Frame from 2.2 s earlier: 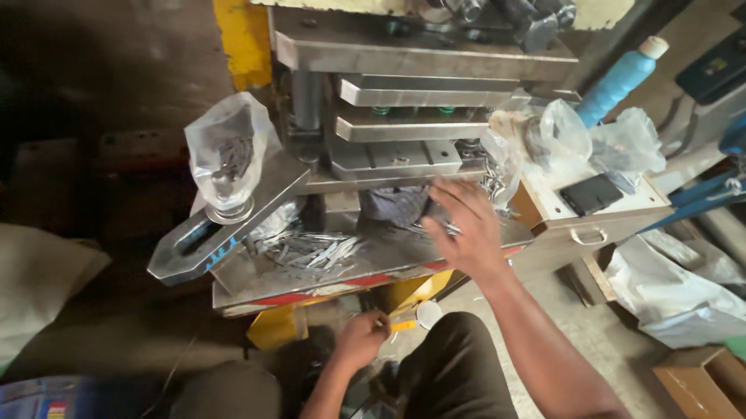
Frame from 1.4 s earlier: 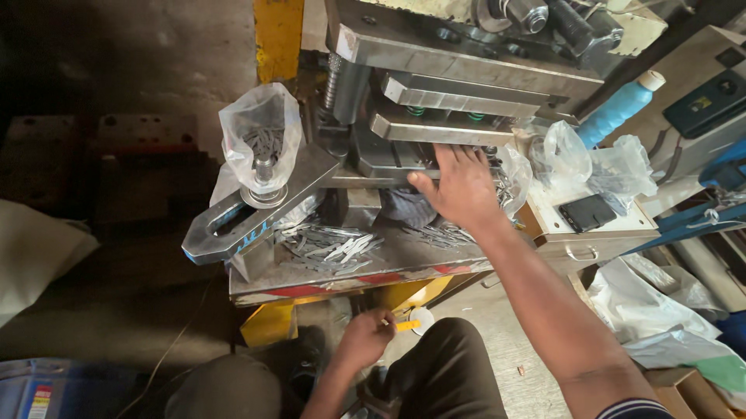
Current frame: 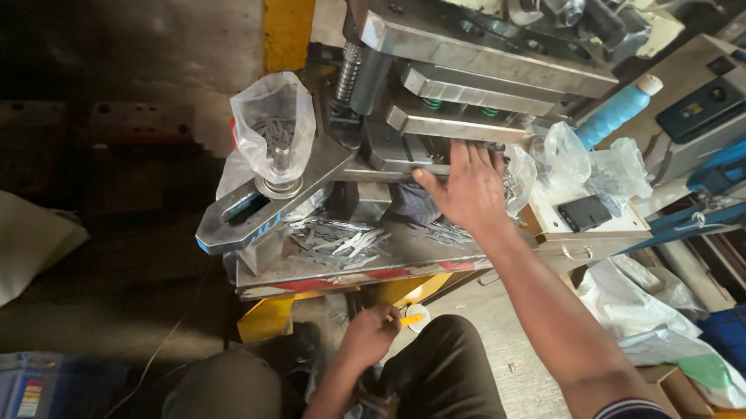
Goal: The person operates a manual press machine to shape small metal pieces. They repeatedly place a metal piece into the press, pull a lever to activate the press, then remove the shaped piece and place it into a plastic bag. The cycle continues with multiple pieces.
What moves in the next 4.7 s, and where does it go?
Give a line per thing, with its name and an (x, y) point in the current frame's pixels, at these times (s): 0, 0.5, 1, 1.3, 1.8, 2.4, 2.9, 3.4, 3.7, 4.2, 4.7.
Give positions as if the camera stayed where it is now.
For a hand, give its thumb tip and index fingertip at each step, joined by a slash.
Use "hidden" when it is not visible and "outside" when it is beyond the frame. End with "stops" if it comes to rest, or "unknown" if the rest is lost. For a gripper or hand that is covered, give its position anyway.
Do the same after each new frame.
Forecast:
yellow flat stick tool: (410, 320) (413, 320) (414, 321) (411, 320) (405, 325) (403, 324) (396, 330) (390, 336) (386, 339) hidden hidden
right hand: (417, 174)/(454, 132) (414, 164)/(435, 116) (427, 179)/(458, 130) (451, 180)/(468, 141) (465, 181)/(459, 163) (447, 187)/(466, 155) (417, 180)/(448, 143) (405, 188)/(429, 153) (424, 188)/(455, 136) (439, 172)/(466, 129) (434, 168)/(463, 124)

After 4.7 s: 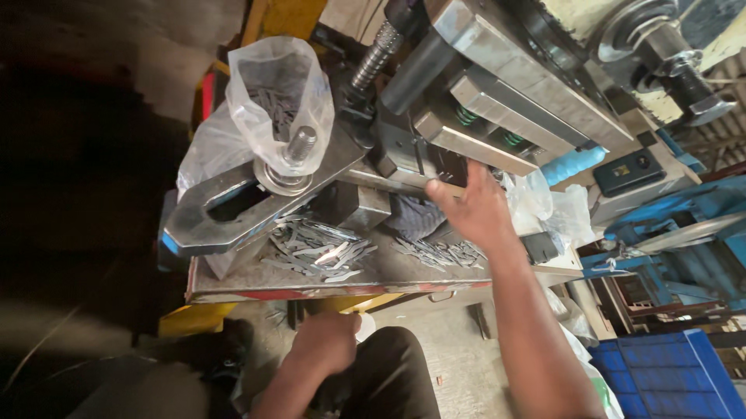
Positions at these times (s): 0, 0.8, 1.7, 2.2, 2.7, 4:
small flat metal strip: hidden hidden hidden (399, 266) (407, 267) (448, 173)
left hand: (348, 336)/(350, 332) (340, 339)/(339, 336) (333, 346)/(335, 341) (333, 346)/(334, 342) (333, 346)/(335, 340) (326, 341)/(325, 334)
right hand: (430, 183)/(465, 143) (429, 199)/(458, 166) (383, 287)/(392, 271) (405, 286)/(408, 279) (408, 288)/(412, 269) (449, 200)/(451, 190)

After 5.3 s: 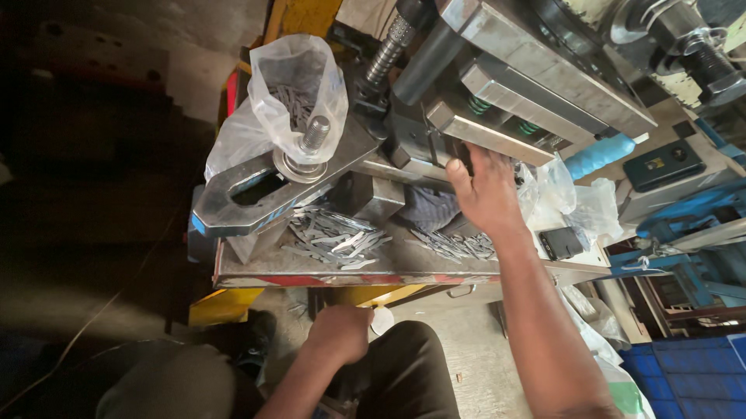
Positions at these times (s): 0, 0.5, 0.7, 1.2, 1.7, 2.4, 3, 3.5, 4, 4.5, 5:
right hand: (450, 163)/(466, 129) (448, 152)/(461, 127) (446, 149)/(459, 132) (447, 145)/(466, 126) (449, 145)/(463, 127) (453, 160)/(473, 132) (428, 183)/(473, 130) (449, 160)/(478, 125) (469, 189)/(488, 153) (494, 180)/(495, 173) (471, 190)/(501, 154)

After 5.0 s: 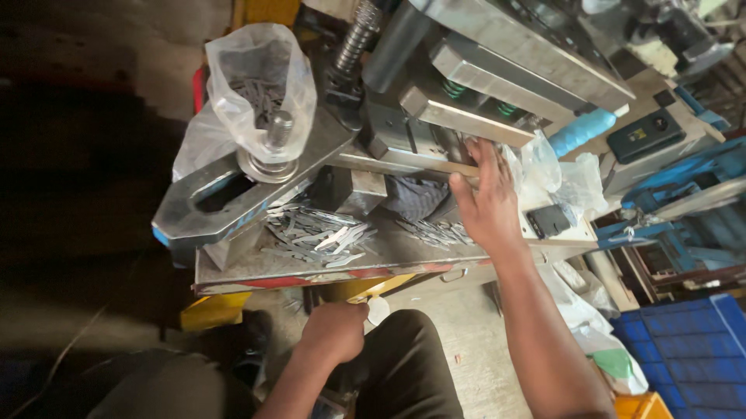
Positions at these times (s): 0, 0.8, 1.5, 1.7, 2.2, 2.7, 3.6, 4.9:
yellow flat stick tool: hidden hidden hidden hidden hidden (337, 212) (336, 155) (367, 149)
left hand: (354, 327)/(357, 322) (358, 327)/(360, 320) (353, 323)/(356, 320) (352, 320)/(354, 316) (346, 329)/(348, 324) (299, 255)/(304, 249) (316, 182)/(317, 175) (353, 169)/(351, 162)
right hand: (454, 175)/(483, 136) (439, 143)/(458, 115) (435, 140)/(452, 107) (430, 147)/(455, 106) (408, 181)/(450, 121) (382, 178)/(387, 107) (383, 170)/(376, 112) (383, 169)/(394, 107)

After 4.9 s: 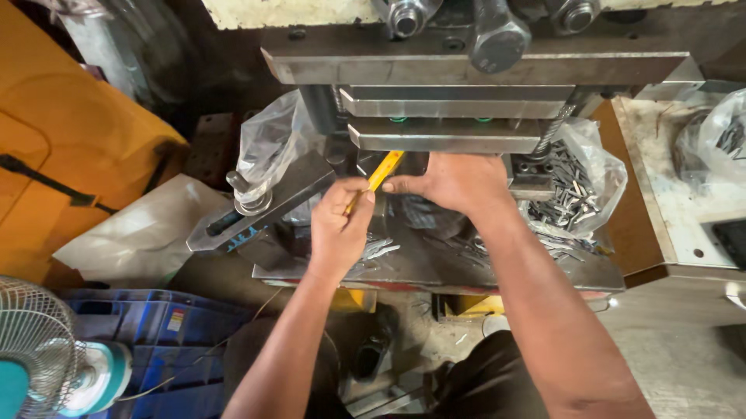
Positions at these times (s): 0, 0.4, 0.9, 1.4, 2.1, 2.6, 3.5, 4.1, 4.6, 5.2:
yellow flat stick tool: (382, 172) (360, 168) (411, 308) (418, 327) (424, 336) (423, 333) (416, 334) (421, 335) (420, 336) (417, 340)
small flat metal strip: hidden hidden (390, 178) (260, 151) hidden hidden hidden hidden hidden hidden
left hand: (368, 191)/(367, 185) (351, 199)/(350, 193) (383, 326)/(387, 322) (400, 336)/(401, 332) (402, 349)/(405, 346) (401, 346)/(403, 342) (398, 344)/(400, 341) (399, 351)/(401, 349) stops
right hand: (385, 191)/(411, 127) (387, 186)/(397, 132) (399, 182)/(397, 171) (288, 138)/(267, 126) (395, 185)/(409, 129) (383, 190)/(402, 143) (393, 190)/(402, 152) (415, 186)/(438, 121) (422, 183)/(455, 126) (414, 268)/(414, 258)

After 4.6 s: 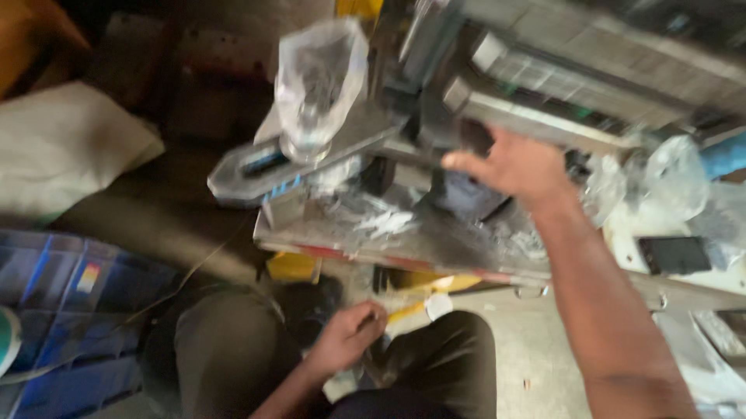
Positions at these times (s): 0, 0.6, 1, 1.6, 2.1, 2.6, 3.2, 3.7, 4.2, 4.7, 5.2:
yellow flat stick tool: (406, 312) (405, 316) (407, 315) (406, 317) (408, 319) (408, 319) (413, 319) (413, 322) (416, 323) (414, 325) (421, 329)
small flat metal strip: hidden hidden (369, 256) (357, 250) (425, 198) (505, 137) hidden hidden hidden hidden hidden
left hand: (382, 325)/(383, 323) (385, 329)/(386, 326) (388, 325)/(389, 323) (390, 326)/(392, 324) (390, 327)/(388, 326) (390, 329)/(390, 328) (394, 332)/(394, 330) (395, 334)/(395, 333) (398, 336)/(398, 333) (397, 339)/(396, 337) (398, 343)/(399, 343)
right hand: (450, 161)/(486, 110) (432, 246)/(435, 237) (385, 262)/(388, 248) (370, 254)/(373, 248) (451, 252)/(454, 241) (477, 174)/(499, 142) (462, 145)/(489, 98) (463, 143)/(494, 94) (470, 150)/(488, 94) (475, 151)/(513, 91) (461, 165)/(494, 98)

